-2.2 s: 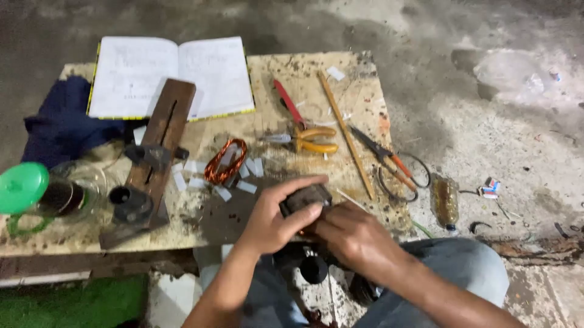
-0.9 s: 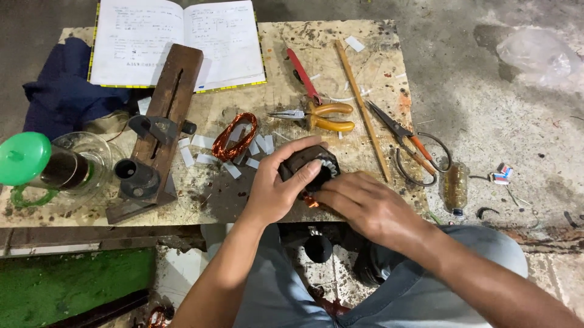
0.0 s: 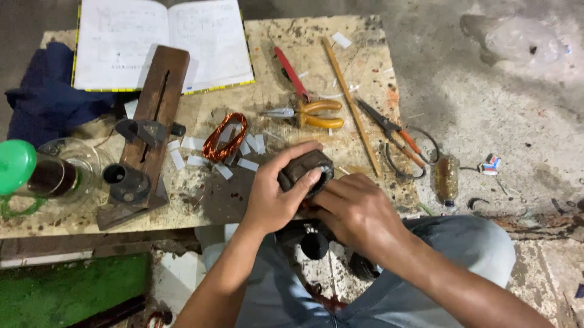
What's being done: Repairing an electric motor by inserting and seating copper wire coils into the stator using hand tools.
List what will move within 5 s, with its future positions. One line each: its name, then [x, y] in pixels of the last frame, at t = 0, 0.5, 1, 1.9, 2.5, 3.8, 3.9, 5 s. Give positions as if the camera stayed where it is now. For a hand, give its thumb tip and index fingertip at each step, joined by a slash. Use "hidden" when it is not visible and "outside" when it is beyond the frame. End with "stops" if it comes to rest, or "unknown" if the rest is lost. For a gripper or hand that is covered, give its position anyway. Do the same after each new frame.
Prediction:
motor stator with copper winding: [307, 173] [305, 170] [305, 172] [300, 173] [301, 168] [311, 194] stops
left hand: [318, 172]/[316, 140] [314, 168]/[317, 142] [315, 168]/[313, 139] [306, 165]/[304, 138] [302, 163]/[301, 137] [325, 207]/[330, 167] [322, 207]/[327, 168] [302, 216]/[292, 173]
right hand: [317, 205]/[315, 208] [321, 203]/[317, 203] [311, 206]/[313, 206] [325, 199]/[320, 202] [313, 198]/[304, 199] [331, 215]/[328, 166] [326, 219]/[324, 168] [325, 219]/[319, 184]

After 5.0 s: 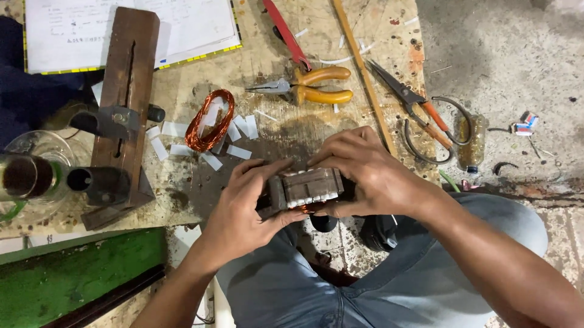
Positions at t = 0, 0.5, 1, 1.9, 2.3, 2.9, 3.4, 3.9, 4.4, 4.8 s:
motor stator with copper winding: [307, 189] [303, 181] [303, 186] [314, 174] [311, 167] [312, 170] [309, 167] [310, 169] [308, 169] [304, 185]
left hand: [300, 214]/[286, 166] [296, 200]/[285, 163] [302, 192]/[290, 164] [307, 162]/[301, 165] [296, 154]/[292, 156] [301, 154]/[299, 150] [292, 148]/[297, 152] [299, 156]/[301, 155] [303, 171]/[296, 158] [309, 206]/[294, 168]
right hand: [327, 215]/[320, 175] [324, 212]/[326, 176] [321, 213]/[314, 173] [333, 207]/[329, 210] [311, 212]/[315, 203] [326, 201]/[330, 166] [327, 192]/[335, 152] [326, 196]/[337, 136] [328, 192]/[334, 141] [348, 182]/[339, 140]

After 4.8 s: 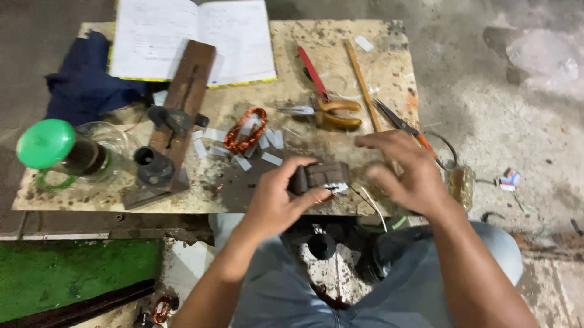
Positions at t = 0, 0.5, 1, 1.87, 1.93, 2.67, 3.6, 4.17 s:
motor stator with copper winding: [322, 178] [324, 179] [324, 179] [324, 179] [324, 179] [324, 179] [347, 176] [348, 177]
small mallet with black grip: [201, 120] [201, 120] [185, 91] outside outside [429, 188] [369, 233] [361, 239]
wooden coil winding jig: [173, 123] [173, 123] [158, 99] [179, 100] [179, 100] [165, 102] stops
left hand: [325, 195]/[314, 165] [202, 161]/[147, 153] [147, 136]/[117, 132] [181, 128]/[155, 127] [183, 128]/[157, 125] [330, 219]/[320, 149] [331, 207]/[369, 174] [328, 201]/[365, 166]
right hand: [358, 176]/[352, 144] [223, 123]/[230, 120] [198, 102]/[206, 105] outside outside [434, 237]/[423, 204] [373, 267]/[380, 237] [381, 271]/[374, 247]

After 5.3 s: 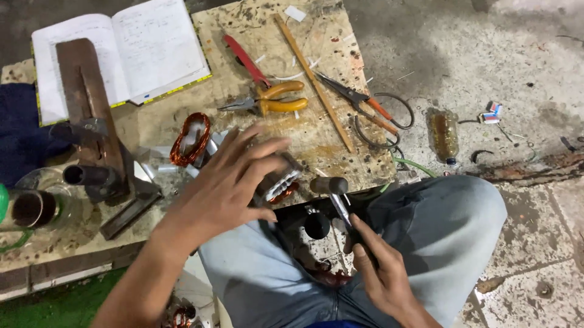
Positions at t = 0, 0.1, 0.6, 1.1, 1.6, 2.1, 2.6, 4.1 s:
motor stator with copper winding: [279, 179] [284, 177] [266, 193] [268, 191] [272, 185] [273, 184] [252, 178] [251, 176]
small mallet with black grip: [347, 221] [339, 223] [310, 233] [307, 233] [323, 223] [333, 215] [321, 130] [334, 136]
left hand: [275, 225]/[283, 166] [275, 215]/[303, 145] [271, 214]/[273, 176] [266, 215]/[274, 175] [276, 210]/[284, 161] [277, 212]/[287, 160] [265, 218]/[250, 139] [262, 221]/[258, 142]
right hand: [358, 249]/[356, 217] [350, 250]/[347, 219] [324, 260]/[318, 228] [319, 261]/[314, 232] [350, 246]/[334, 228] [369, 233]/[345, 221] [323, 156]/[314, 152] [259, 206]/[260, 199]

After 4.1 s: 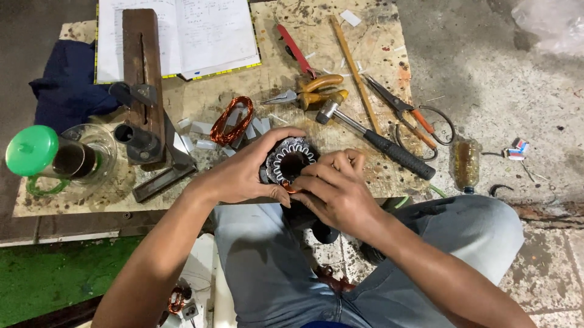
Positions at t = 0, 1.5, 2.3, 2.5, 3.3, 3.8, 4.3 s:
motor stator with copper winding: [290, 164] [306, 163] [303, 162] [315, 154] [328, 149] [300, 154] [294, 151]
small mallet with black grip: [372, 138] [372, 138] [362, 131] [388, 134] [348, 199] [354, 207] [327, 212]
left hand: [296, 208]/[302, 133] [271, 179]/[329, 153] [320, 169]/[317, 136] [340, 150]/[337, 124] [345, 157]/[342, 131] [313, 154]/[318, 124] [306, 149]/[311, 121]
right hand: [292, 194]/[294, 187] [316, 184]/[330, 161] [365, 143]/[370, 128] [399, 160]/[395, 136] [391, 229]/[354, 202] [363, 238]/[363, 206] [337, 239]/[332, 215]

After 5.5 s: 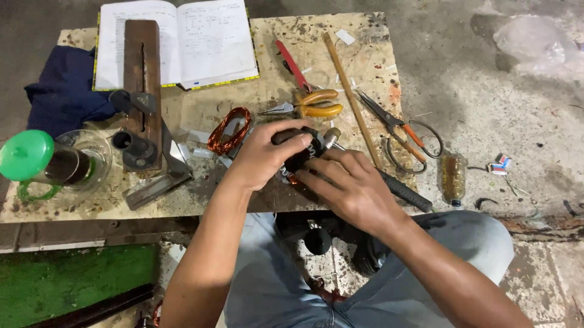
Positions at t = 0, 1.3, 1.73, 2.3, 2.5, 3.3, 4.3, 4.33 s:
motor stator with copper winding: [297, 153] [297, 167] [300, 167] [301, 165] [300, 168] [306, 167] [311, 178] [308, 176]
left hand: [313, 136]/[311, 120] [286, 139]/[299, 133] [283, 141]/[291, 132] [291, 146]/[289, 107] [305, 163]/[307, 118] [319, 154]/[332, 115] [300, 196]/[294, 166] [299, 194]/[292, 164]
right hand: [315, 184]/[303, 179] [320, 186]/[310, 181] [313, 196]/[313, 187] [316, 218]/[309, 208] [331, 205]/[329, 197] [318, 188]/[319, 187] [329, 199]/[355, 148] [333, 200]/[354, 163]

